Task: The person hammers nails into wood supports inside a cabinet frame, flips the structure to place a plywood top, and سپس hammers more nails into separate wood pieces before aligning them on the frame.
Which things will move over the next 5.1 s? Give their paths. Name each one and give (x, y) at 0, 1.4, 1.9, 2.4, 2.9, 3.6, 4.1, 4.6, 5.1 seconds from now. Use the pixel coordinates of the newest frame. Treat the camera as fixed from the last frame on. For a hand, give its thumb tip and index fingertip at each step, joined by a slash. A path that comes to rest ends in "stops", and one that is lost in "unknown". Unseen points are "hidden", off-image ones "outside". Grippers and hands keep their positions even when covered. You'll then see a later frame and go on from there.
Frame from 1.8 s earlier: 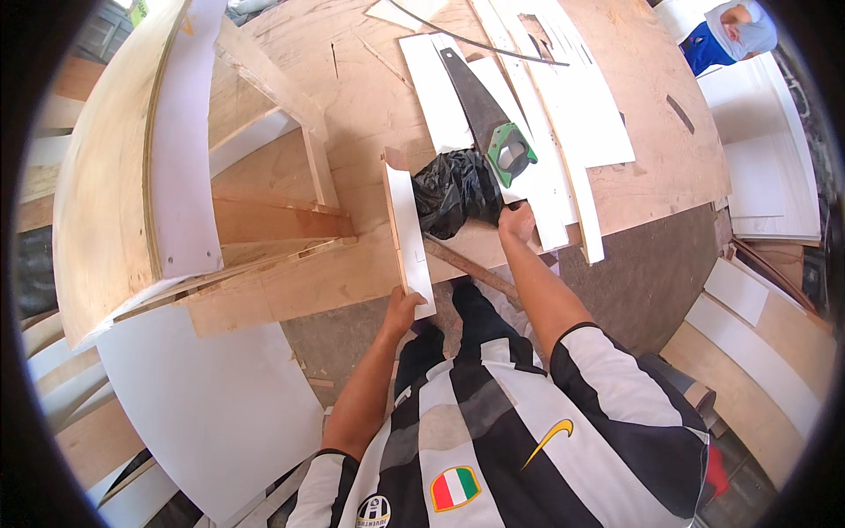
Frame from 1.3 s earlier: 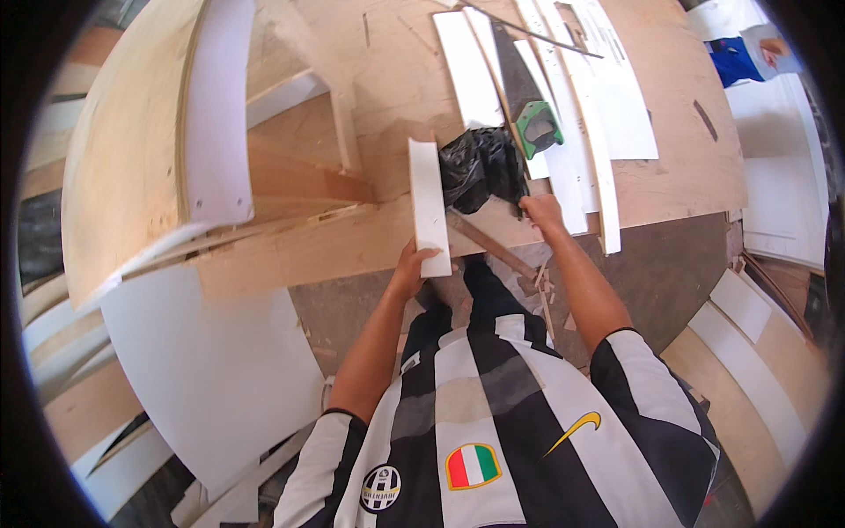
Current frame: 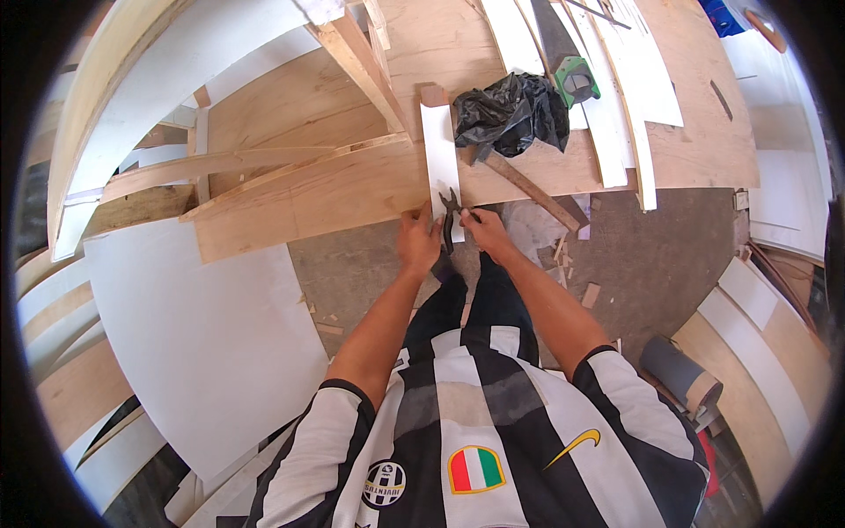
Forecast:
short white-faced wood strip: (441, 161) (443, 156) (452, 177) stops
black-handled pliers: (452, 215) (467, 208) (472, 211) stops
left hand: (439, 221)/(431, 202) (449, 175)/(446, 160) (459, 131)/(453, 115) (458, 138)/(451, 120) stops
right hand: (459, 213)/(462, 225) (466, 232)/(485, 206) (480, 237)/(495, 213) (482, 241)/(491, 216) (485, 244)/(492, 222) (473, 228)/(486, 199) (475, 226)/(490, 214) (464, 234)/(491, 213) (464, 235)/(490, 220)

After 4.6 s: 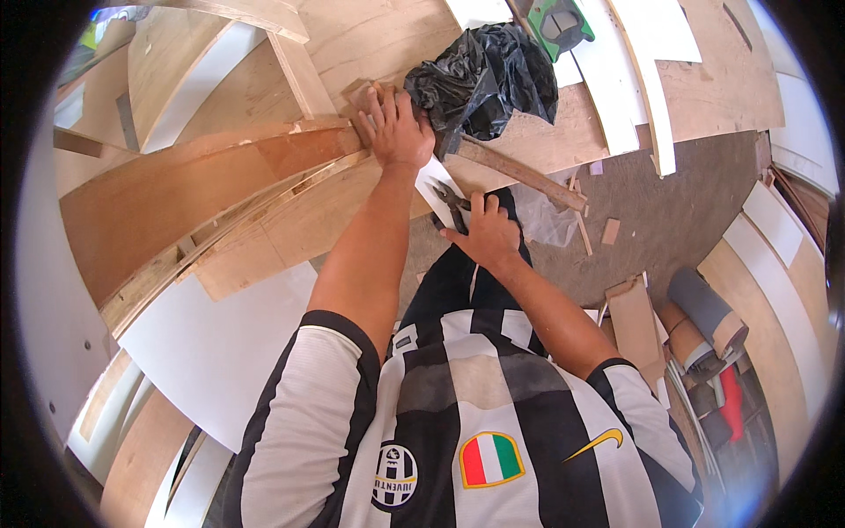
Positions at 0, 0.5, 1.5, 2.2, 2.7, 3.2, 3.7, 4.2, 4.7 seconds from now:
black-handled pliers: (454, 203) (454, 206) (454, 204) (455, 207) (453, 205) (458, 200) (458, 198) (457, 200) (439, 212)
right hand: (450, 231)/(478, 200) (451, 233)/(477, 208) (469, 230)/(477, 213) (469, 234)/(475, 220) (470, 236)/(477, 223) (484, 213)/(484, 185) (471, 207)/(479, 193) (473, 227)/(477, 199) (462, 222)/(469, 215)

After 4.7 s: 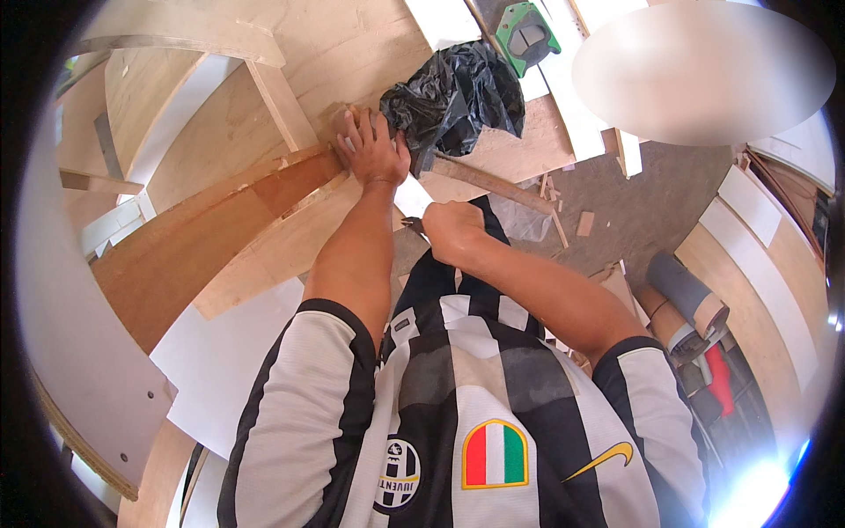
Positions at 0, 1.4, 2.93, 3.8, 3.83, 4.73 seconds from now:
short white-faced wood strip: (408, 191) (402, 189) (260, 217) (190, 113) (190, 115) (179, 116)
black-handled pliers: (417, 226) (530, 133) stops
left hand: (397, 136)/(378, 114) (409, 167)/(359, 163) (222, 218)/(232, 188) (174, 141)/(193, 117) (172, 141)/(192, 116) (180, 151)/(197, 131)
right hand: (439, 233)/(445, 225) (469, 169)/(472, 145) (340, 278)/(331, 239) (274, 217)/(257, 153) (278, 220)/(258, 153) (157, 346)/(72, 193)

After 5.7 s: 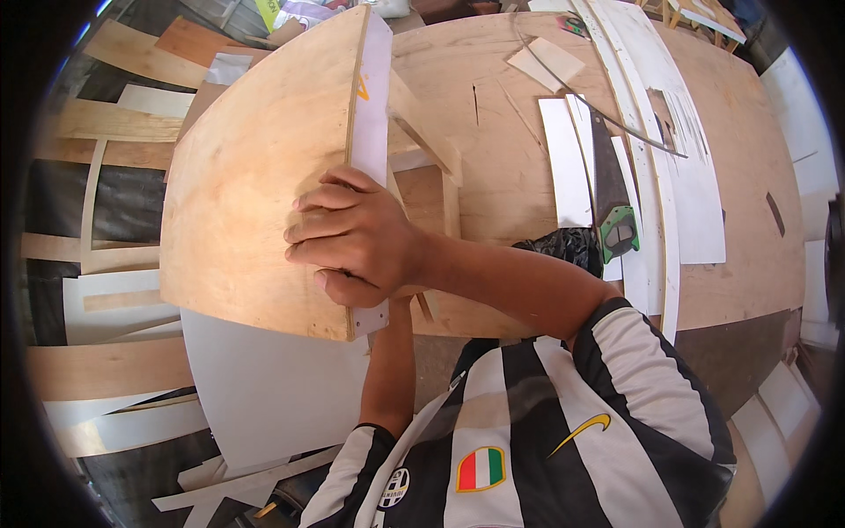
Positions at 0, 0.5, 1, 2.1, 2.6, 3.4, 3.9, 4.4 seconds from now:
short white-faced wood strip: (401, 222) (407, 217) (409, 215) (434, 300) (457, 311) (574, 269) (568, 279) (568, 279)
left hand: (390, 222)/(397, 214) (396, 226)/(400, 217) (402, 228)/(404, 218) (420, 280)/(419, 270) (469, 330)/(464, 313) (468, 304)/(472, 292) (348, 305)/(305, 283) (264, 306)/(267, 295)
right hand: (332, 272)/(305, 259) (331, 271)/(306, 259) (331, 270)/(307, 261) (428, 279)/(437, 226) (486, 357)/(492, 331) (581, 274)/(588, 272) (314, 322)/(280, 263) (331, 272)/(299, 237)

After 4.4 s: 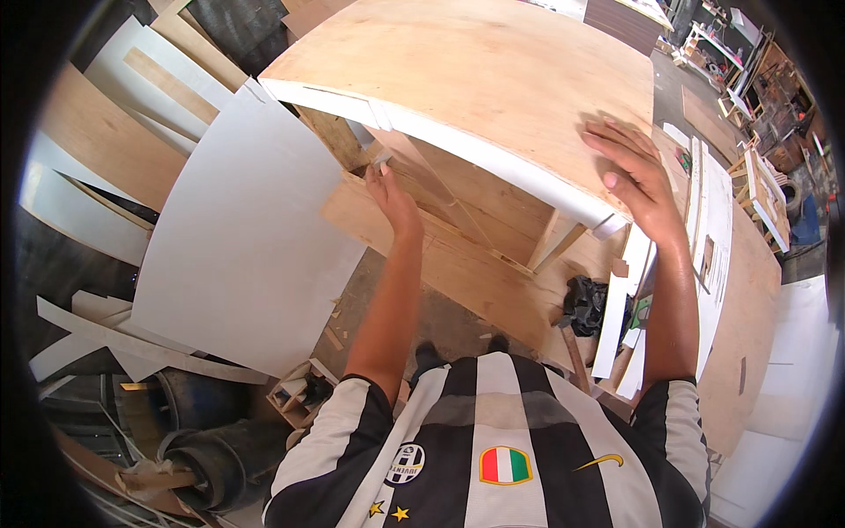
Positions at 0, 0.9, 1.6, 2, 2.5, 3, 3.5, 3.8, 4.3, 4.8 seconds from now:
short white-faced wood strip: (613, 321) (613, 321) (613, 321) (613, 321) (610, 315) (617, 286) (573, 179) (571, 161) (558, 178) (575, 178)
left hand: (384, 166)/(376, 164) (385, 152)/(417, 148) (390, 154)/(413, 148) (417, 204)/(431, 206) (506, 236)/(509, 241) (518, 230)/(515, 229) (551, 203)/(551, 195) (547, 172)/(545, 169) (544, 136)/(545, 137) (558, 153)/(563, 156)
right hand: (602, 176)/(589, 137) (625, 146)/(623, 122) (647, 156)/(652, 138) (613, 283)/(630, 288) (598, 319)/(626, 310) (601, 294)/(623, 279) (562, 218)/(574, 211) (554, 200)/(566, 184) (567, 218)/(573, 210) (562, 234)/(564, 227)

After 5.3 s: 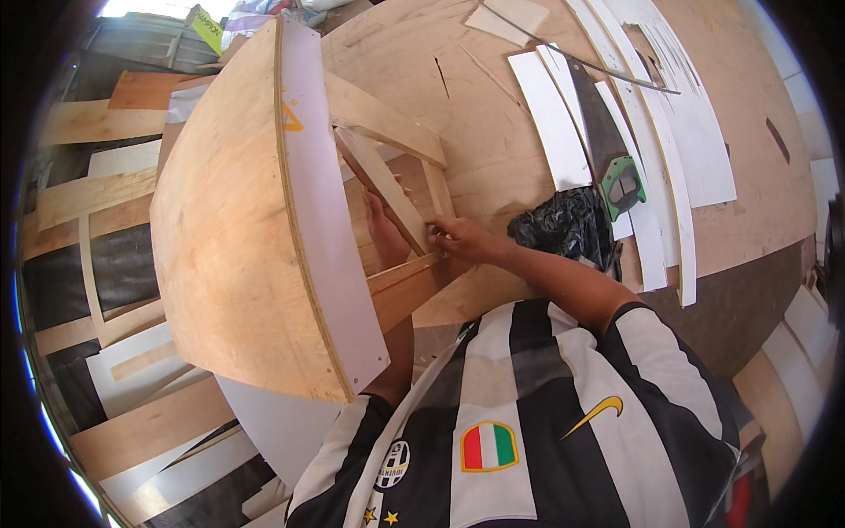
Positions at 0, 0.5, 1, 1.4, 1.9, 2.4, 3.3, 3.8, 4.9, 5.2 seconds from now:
short white-faced wood strip: (384, 189) (383, 185) (384, 185) (386, 185) (388, 187) (388, 188) (386, 187) (382, 184) (436, 307) (466, 303)
left hand: (364, 195)/(385, 176) (355, 186)/(384, 168) (353, 186)/(386, 167) (351, 185)/(381, 164) (348, 181)/(379, 162) (350, 181)/(379, 163) (351, 182)/(382, 166) (353, 188)/(376, 172) (395, 282)/(386, 267) (464, 298)/(453, 287)
right hand: (429, 240)/(428, 226) (417, 235)/(418, 214) (420, 239)/(421, 218) (435, 251)/(434, 239) (439, 242)/(435, 240) (431, 221)/(423, 223) (424, 238)/(426, 244) (418, 306)/(401, 263) (455, 308)/(449, 262) (504, 306)/(498, 285)

